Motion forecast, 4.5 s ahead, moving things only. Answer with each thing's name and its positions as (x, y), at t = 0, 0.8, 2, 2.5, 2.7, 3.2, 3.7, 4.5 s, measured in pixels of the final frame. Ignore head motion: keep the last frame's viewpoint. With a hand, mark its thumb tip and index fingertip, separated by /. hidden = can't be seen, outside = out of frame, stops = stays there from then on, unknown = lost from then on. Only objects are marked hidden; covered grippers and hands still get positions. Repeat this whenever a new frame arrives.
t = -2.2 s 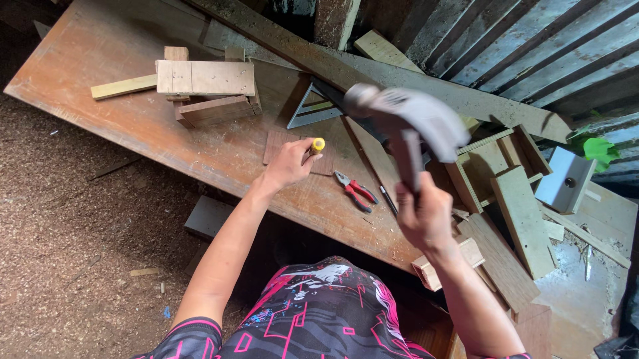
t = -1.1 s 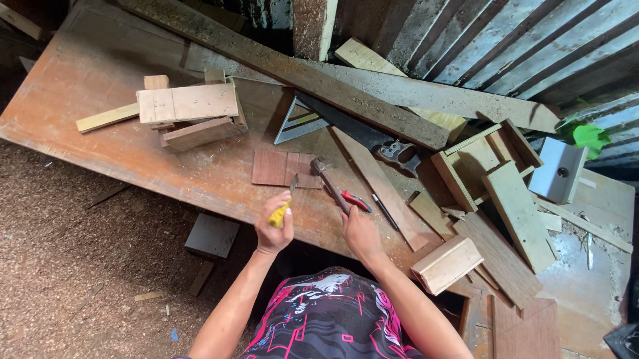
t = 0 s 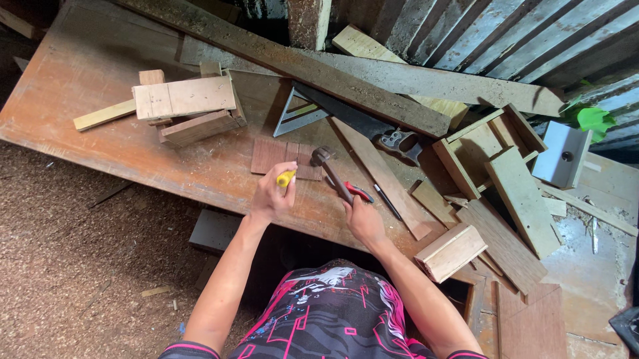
claw hammer: (336, 183) (335, 182) (376, 167) (353, 175) (372, 167) (352, 173) (342, 175) (343, 180)
yellow-handled chisel: (287, 177) hidden (294, 159) (296, 156) (293, 154) (297, 155) (295, 155) (296, 205)
left hand: (292, 178)/(291, 167) (299, 166)/(302, 158) (301, 164)/(300, 155) (302, 159)/(300, 152) (303, 161)/(300, 153) (304, 160)/(302, 153) (303, 156)/(302, 148) (294, 227)/(305, 210)
right hand: (345, 203)/(355, 206) (356, 204)/(369, 204) (380, 207)/(386, 205) (368, 207)/(378, 203) (379, 205)/(387, 202) (367, 206)/(377, 203) (358, 201)/(372, 202) (353, 202)/(361, 199)

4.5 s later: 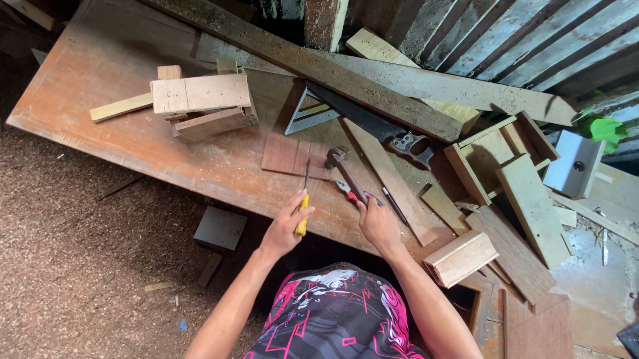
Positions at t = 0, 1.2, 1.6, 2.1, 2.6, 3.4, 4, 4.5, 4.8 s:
claw hammer: (350, 182) (350, 181) (361, 157) (352, 175) (351, 175) (344, 183) (348, 190) (362, 189) (368, 190)
yellow-handled chisel: (304, 204) (288, 162) (300, 143) (297, 158) (305, 155) (296, 163) (300, 161) (312, 201) (319, 212)
left hand: (301, 227)/(312, 209) (293, 167)/(286, 156) (309, 150)/(303, 142) (313, 159)/(312, 148) (315, 161)/(311, 149) (314, 161)/(311, 149) (313, 161)/(315, 144) (313, 217)/(324, 211) (319, 238)/(328, 232)
right hand: (360, 203)/(368, 201) (359, 202)/(369, 206) (369, 183)/(378, 191) (372, 201)/(386, 199) (371, 204)/(383, 206) (365, 207)/(379, 208) (363, 214)/(375, 215) (369, 213)/(378, 221) (372, 211)/(381, 215)

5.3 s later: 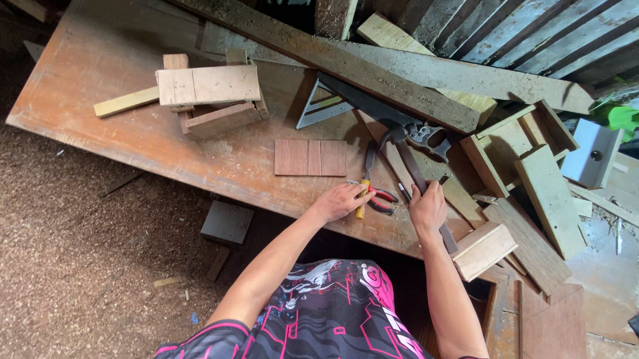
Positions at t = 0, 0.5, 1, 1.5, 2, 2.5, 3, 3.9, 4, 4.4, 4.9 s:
yellow-handled chisel: (364, 183) (356, 202) (356, 202) (356, 202) (356, 202) (376, 168) (360, 129) (346, 123) (345, 126) (345, 127) (349, 116)
small reddish plywood piece with scored lines: (310, 158) (313, 165) (316, 165) (323, 167) (314, 165) (310, 168) (312, 167) (307, 169) (307, 170) (327, 155) (320, 175)
left hand: (356, 202)/(374, 194) (307, 187)/(299, 146) (301, 176)/(297, 162) (310, 175)/(300, 174) (305, 177)/(291, 180) (303, 181)/(289, 178) (304, 178)/(290, 179) (302, 178)/(291, 177) (301, 177)/(289, 177) (323, 152)/(307, 119) (367, 122)/(351, 89)
right hand: (414, 187)/(427, 186) (350, 186)/(359, 166) (341, 163)/(335, 151) (332, 166)/(336, 159) (337, 158)/(351, 149) (384, 178)/(395, 170) (373, 106)/(377, 108) (354, 101)/(361, 106) (352, 105)/(362, 108) (341, 118)/(356, 115) (336, 129)/(345, 120)

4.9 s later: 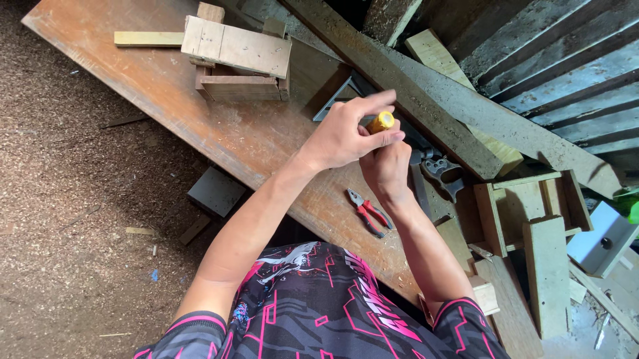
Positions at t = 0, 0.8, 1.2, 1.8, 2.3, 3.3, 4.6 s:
claw hammer: (420, 189) (420, 189) (420, 189) (420, 189) (420, 189) (420, 189) (458, 115)
yellow-handled chisel: (380, 123) (343, 116) (315, 117) (319, 110) (318, 114) (321, 116) (328, 129)
small reddish plywood piece with scored lines: (329, 173) (313, 193) (310, 169) (310, 161) (313, 160) (315, 157) (309, 167)
left hand: (397, 135)/(390, 95) (356, 120)/(350, 115) (339, 100)/(326, 125) (338, 95)/(328, 123) (334, 97)/(324, 124) (337, 100)/(325, 126) (349, 109)/(333, 133)
right hand: (360, 132)/(372, 125) (340, 210)/(335, 179) (339, 172)/(343, 166) (336, 164)/(344, 160) (335, 164)/(344, 159) (335, 161)/(343, 156) (447, 120)/(453, 128)

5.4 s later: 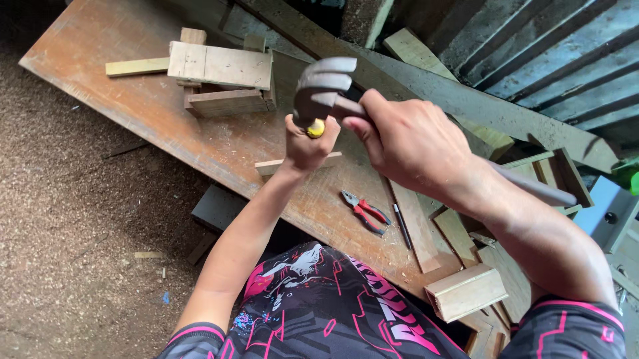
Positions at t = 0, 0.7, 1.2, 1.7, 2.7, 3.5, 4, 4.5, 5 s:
claw hammer: (364, 113) (415, 70) (409, 82) (383, 99) (392, 99) (453, 73) (406, 100) (425, 181) (412, 183)
yellow-handled chisel: (316, 129) (312, 127) (314, 128) (317, 124) (316, 124) (317, 129) (312, 122) (269, 131) (262, 141)
left hand: (334, 117)/(328, 130) (330, 113)/(315, 136) (334, 111)/(324, 131) (335, 110)/(323, 130) (335, 115)/(323, 135) (335, 117)/(321, 138) (329, 111)/(316, 132) (281, 113)/(272, 135) (274, 122)/(269, 145)
right hand: (354, 123)/(374, 115) (391, 89)/(403, 91) (377, 100)/(386, 94) (372, 106)/(388, 105) (388, 106)/(382, 103) (435, 79)/(447, 94) (397, 108)/(409, 112) (391, 161)/(406, 155) (309, 210)/(328, 175)

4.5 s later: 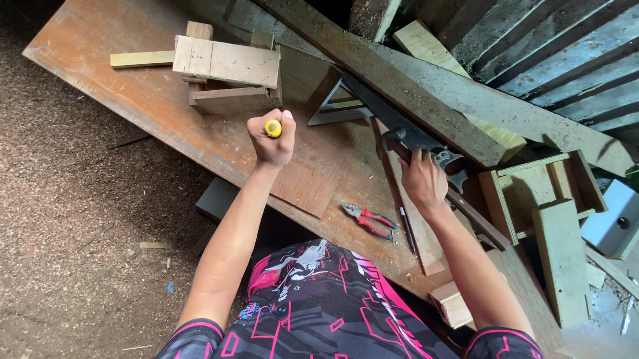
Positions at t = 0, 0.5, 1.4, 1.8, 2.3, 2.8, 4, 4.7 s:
claw hammer: (434, 179) (421, 181) stops
yellow-handled chisel: (273, 130) (266, 140) (242, 182) (246, 191) (279, 159) (309, 135) (318, 124) (330, 132)
small reddish plywood piece with scored lines: (304, 183) (299, 171) (287, 167) (291, 157) (312, 151) (339, 139) (359, 131) (349, 139)
left hand: (285, 111)/(276, 134) (278, 120)/(273, 144) (243, 160)/(244, 184) (248, 170)/(251, 191) (290, 156)/(287, 163) (320, 131)/(316, 139) (328, 119)/(324, 129) (344, 131)/(336, 140)
right hand: (399, 159)/(415, 153) (314, 208)/(334, 172) (331, 196)/(325, 185) (327, 199)/(326, 184) (324, 179)/(344, 152) (320, 193)/(340, 157) (322, 193)/(343, 156) (331, 195)/(343, 155)

